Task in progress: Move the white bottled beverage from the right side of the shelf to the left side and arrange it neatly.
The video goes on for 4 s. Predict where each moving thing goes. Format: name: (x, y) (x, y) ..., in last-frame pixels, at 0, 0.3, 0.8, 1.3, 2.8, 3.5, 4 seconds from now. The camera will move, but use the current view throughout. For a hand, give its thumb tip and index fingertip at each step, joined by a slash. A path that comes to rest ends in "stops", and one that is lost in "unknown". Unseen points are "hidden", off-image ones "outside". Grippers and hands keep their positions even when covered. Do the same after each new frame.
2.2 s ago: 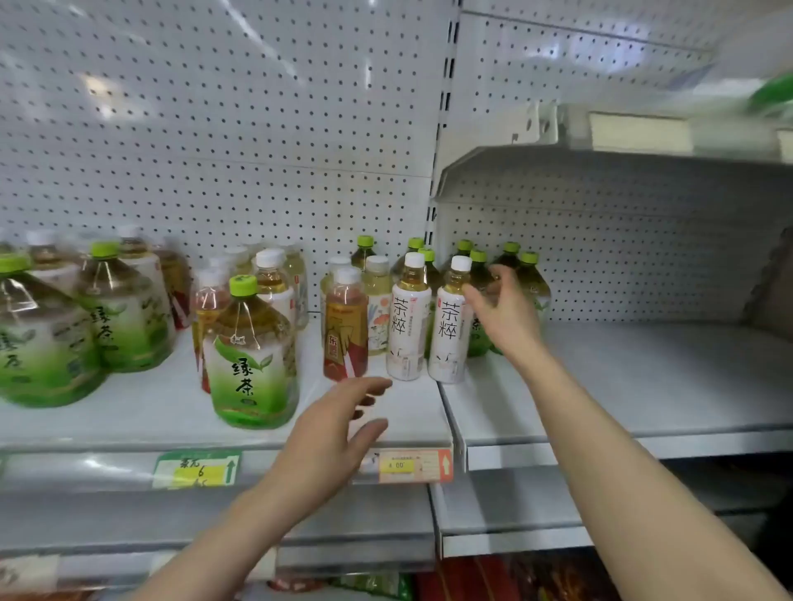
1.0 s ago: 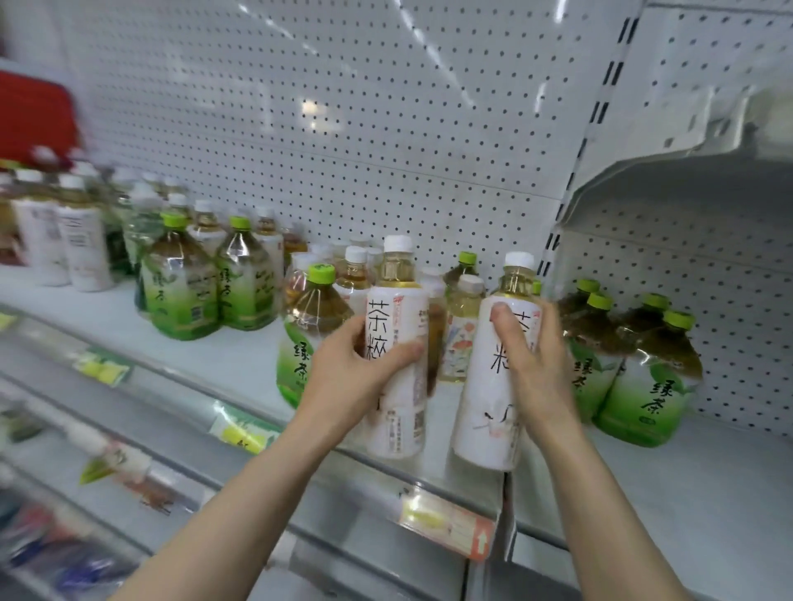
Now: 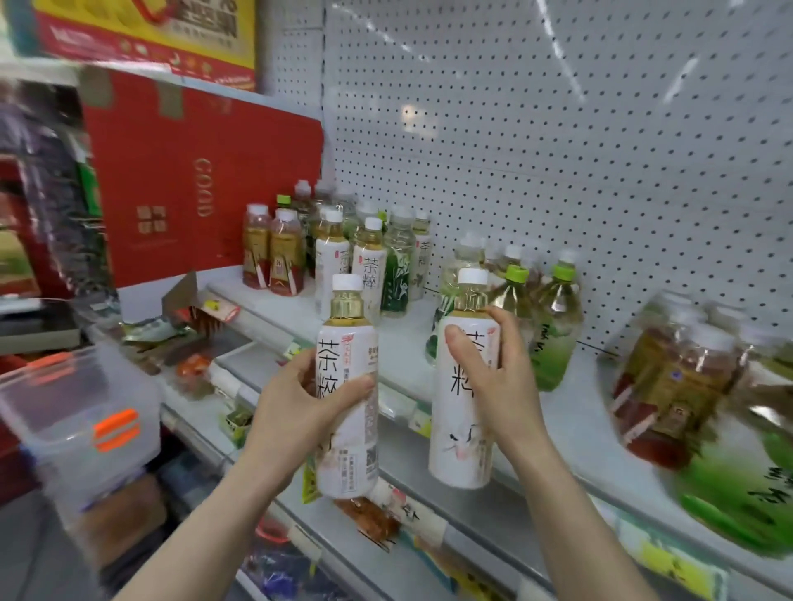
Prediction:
white-label tea bottle: (347, 389) (310, 308) (302, 266) (295, 257) (329, 265) (332, 266) (373, 263)
white-label tea bottle: (465, 382) (398, 302) (382, 287) (416, 270) (361, 210) stops
white-label tea bottle: (369, 263) (369, 263) (369, 263) (369, 263) (353, 253) (321, 223) (273, 239)
left hand: (382, 388)/(353, 357) (329, 311)/(318, 287) (318, 274)/(317, 253) (310, 269)/(308, 241) (336, 233)/(346, 213) (308, 181)/(310, 154) (269, 202)/(270, 178)
right hand: (448, 332)/(471, 312) (389, 268)/(414, 252) (372, 266)/(406, 247) (410, 250)/(434, 246) (344, 232)/(364, 229) (347, 237)/(375, 228) (395, 233)/(403, 227)

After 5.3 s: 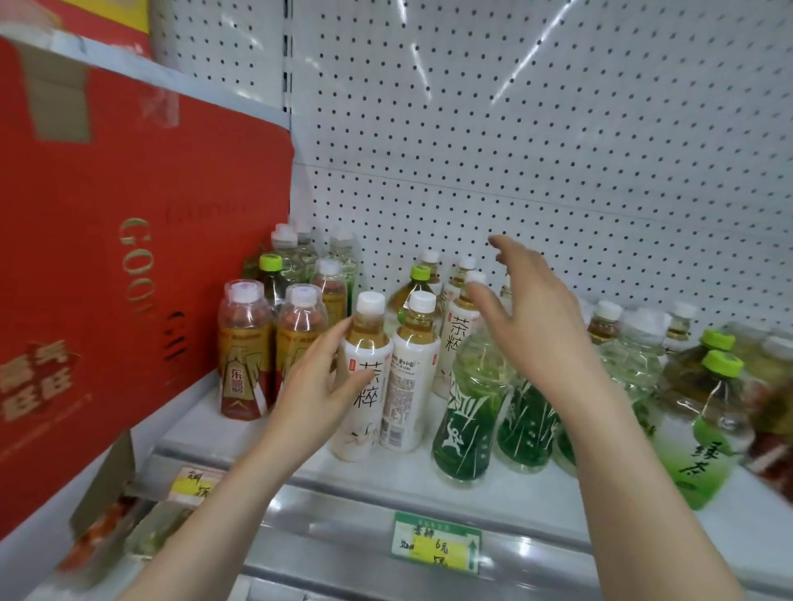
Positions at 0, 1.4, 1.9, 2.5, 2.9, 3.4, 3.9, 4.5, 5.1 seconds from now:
white-label tea bottle: (362, 378) (449, 334) (449, 334) (449, 334) (449, 334) (449, 334) (449, 334) (427, 319) (420, 315)
white-label tea bottle: (410, 372) (410, 372) (410, 372) (410, 372) (410, 372) (410, 372) (410, 372) (410, 372) (490, 361)
clear sports drink bottle with dark green label: (472, 403) (482, 390) (355, 379) (315, 366) (315, 368) (315, 365) (315, 363) (317, 366) (325, 366)
clear sports drink bottle with dark green label: (530, 403) (544, 385) (415, 375) (353, 308) stops
large green tea bottle: (411, 297) (411, 297) (411, 297) (411, 297) (400, 327) (373, 363) (399, 394) stops
left hand: (373, 370)/(353, 311) (510, 417)/(479, 338) (382, 403)/(340, 332) (342, 387)/(289, 319) (342, 387)/(292, 321) (340, 387)/(290, 323) (341, 386)/(294, 323) stops
right hand: (467, 281)/(489, 239) (534, 327)/(574, 301) (407, 313)/(421, 296) (382, 256)/(401, 243) (426, 288)/(425, 270) (380, 309)/(376, 291) (404, 333)/(404, 316) (423, 289)/(422, 272) (485, 316)/(506, 314)

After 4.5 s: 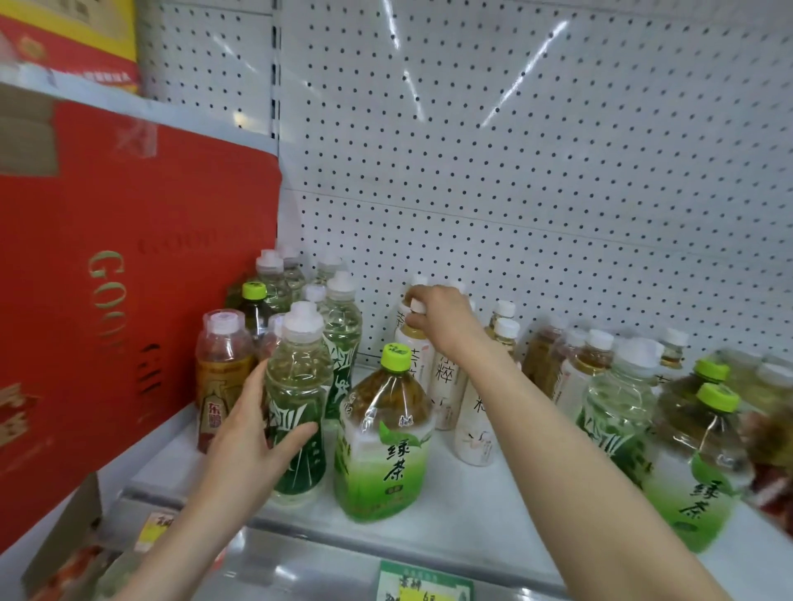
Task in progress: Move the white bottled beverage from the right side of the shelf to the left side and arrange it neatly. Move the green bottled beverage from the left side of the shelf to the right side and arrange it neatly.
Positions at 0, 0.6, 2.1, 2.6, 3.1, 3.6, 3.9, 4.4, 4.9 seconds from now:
white-label tea bottle: (482, 403) (479, 392) (421, 377) stops
clear sports drink bottle with dark green label: (297, 403) (306, 401) (367, 374) stops
large green tea bottle: (384, 434) (384, 434) (473, 432) (461, 426) (477, 434) (623, 487) outside outside outside
brown energy drink bottle: (275, 371) (275, 371) (275, 371) (275, 371) (284, 418) (487, 523) outside outside outside
left hand: (320, 426)/(274, 351) (326, 425)/(279, 354) (376, 402)/(334, 339) (319, 375)/(279, 312) (319, 384)/(291, 332) (491, 429)/(477, 392) (722, 512)/(723, 473) outside outside
right hand: (411, 317)/(410, 299) (474, 346)/(496, 343) (444, 404)/(491, 368) (436, 430)/(490, 379) (449, 431)/(510, 386) (630, 493)/(705, 435) outside outside outside

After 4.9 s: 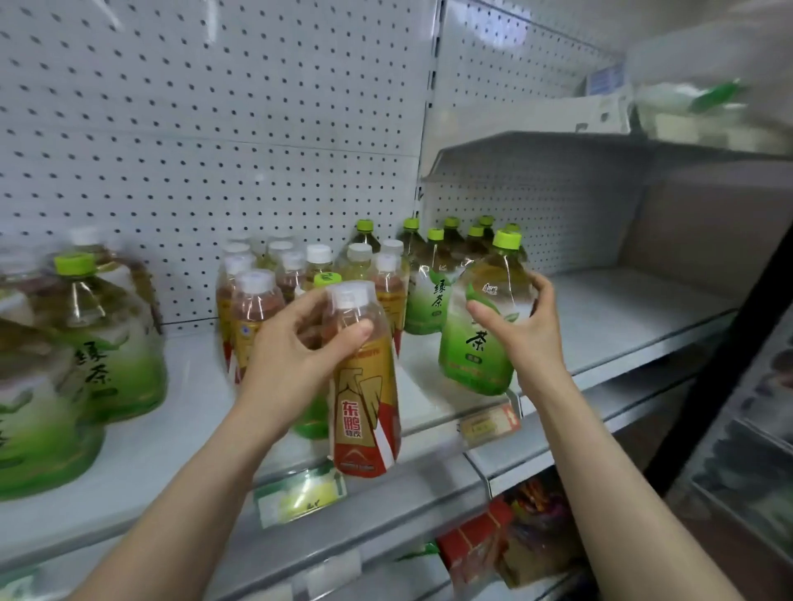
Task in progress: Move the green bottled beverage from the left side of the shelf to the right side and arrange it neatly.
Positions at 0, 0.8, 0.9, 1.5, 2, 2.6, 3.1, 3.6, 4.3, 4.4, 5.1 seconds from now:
large green tea bottle: (487, 313) (443, 303) (445, 303) (452, 299) stops
brown energy drink bottle: (362, 380) (364, 381) (362, 382) (283, 425) outside outside outside outside stops
brown energy drink bottle: (388, 297) (388, 297) (388, 297) (423, 325) (175, 378) (94, 382) outside stops
large green tea bottle: (25, 403) (25, 403) (25, 403) (25, 403) (25, 403) (25, 403) outside outside outside outside outside
large green tea bottle: (102, 340) (102, 340) (102, 340) (102, 340) (102, 340) (102, 340) (102, 340) (102, 340) (79, 342) (104, 339) (147, 353)
left hand: (370, 329)/(361, 290) (411, 323)/(382, 289) (414, 324)/(385, 286) (306, 366)/(291, 337) outside outside outside outside outside outside outside
right hand: (469, 303)/(520, 268) (454, 293)/(473, 251) (453, 274)/(474, 246) (406, 304)/(404, 281) (134, 361)/(183, 318) (68, 373)/(125, 334) outside outside outside/(39, 309) (34, 306)/(121, 275) (74, 332)/(171, 278)

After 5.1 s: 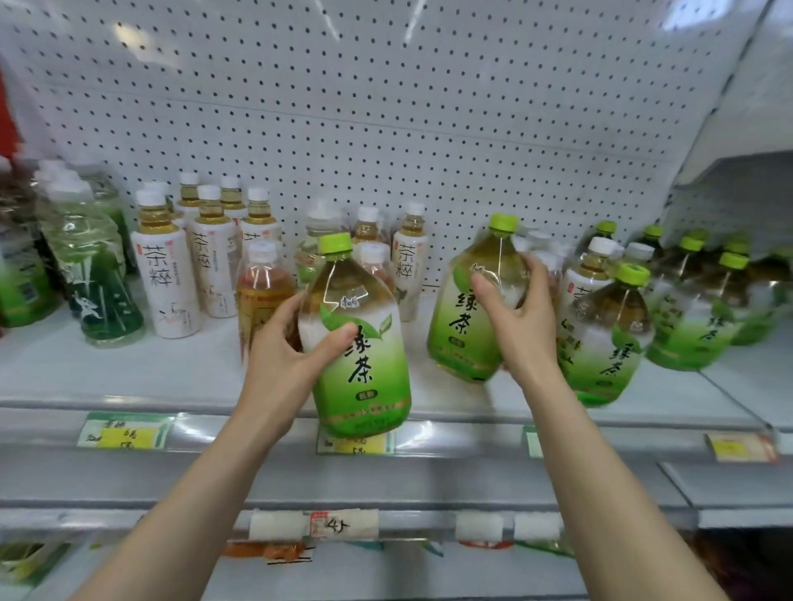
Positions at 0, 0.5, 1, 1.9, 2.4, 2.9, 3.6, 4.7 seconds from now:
large green tea bottle: (353, 337) (595, 360) outside outside outside (760, 318) (768, 318) (769, 316)
large green tea bottle: (480, 300) (713, 346) outside (773, 318) outside stops
large green tea bottle: (607, 336) (607, 336) (607, 336) (607, 336) (607, 336) (607, 336) (607, 336) (562, 339)
left hand: (359, 331)/(328, 289) (623, 362)/(575, 304) outside/(792, 319) outside/(788, 302) outside (717, 323)/(688, 276) (732, 321)/(734, 279) (615, 333)/(562, 274)
right hand: (476, 274)/(519, 248) (784, 317)/outside outside outside outside (778, 268)/(782, 255) (765, 294)/outside (631, 241)/(633, 228)

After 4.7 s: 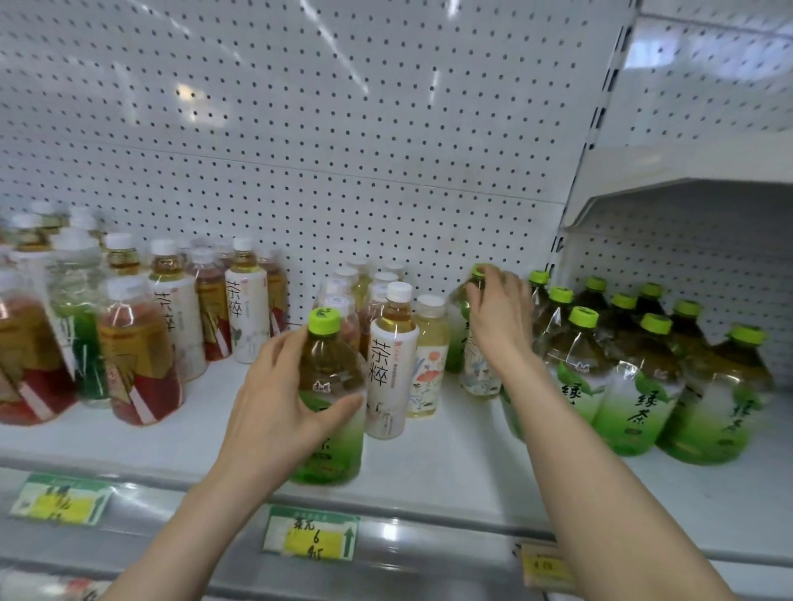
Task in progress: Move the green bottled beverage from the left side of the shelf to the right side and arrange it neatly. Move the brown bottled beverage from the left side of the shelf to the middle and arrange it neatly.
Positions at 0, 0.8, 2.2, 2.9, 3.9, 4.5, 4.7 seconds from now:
large green tea bottle: (325, 399) (321, 401) (507, 411) (481, 361) (477, 320) stops
pale yellow bottle with floral label: (481, 347) (425, 412) (451, 424) (407, 420) (239, 395) (219, 349) (197, 322)
white-label tea bottle: (390, 363) (390, 363) (390, 363) (390, 363) (385, 363) (425, 369) (421, 370)
left hand: (362, 397)/(315, 322) (352, 422)/(317, 332) (447, 386)/(439, 330) (408, 391)/(398, 331) (265, 347)/(243, 297) (286, 331)/(278, 289) (336, 337)/(330, 282)
right hand: (468, 287)/(482, 272) (415, 349)/(428, 314) (518, 417)/(541, 353) (451, 357)/(514, 314) (373, 308)/(408, 275) (415, 333)/(460, 292) (421, 311)/(464, 275)

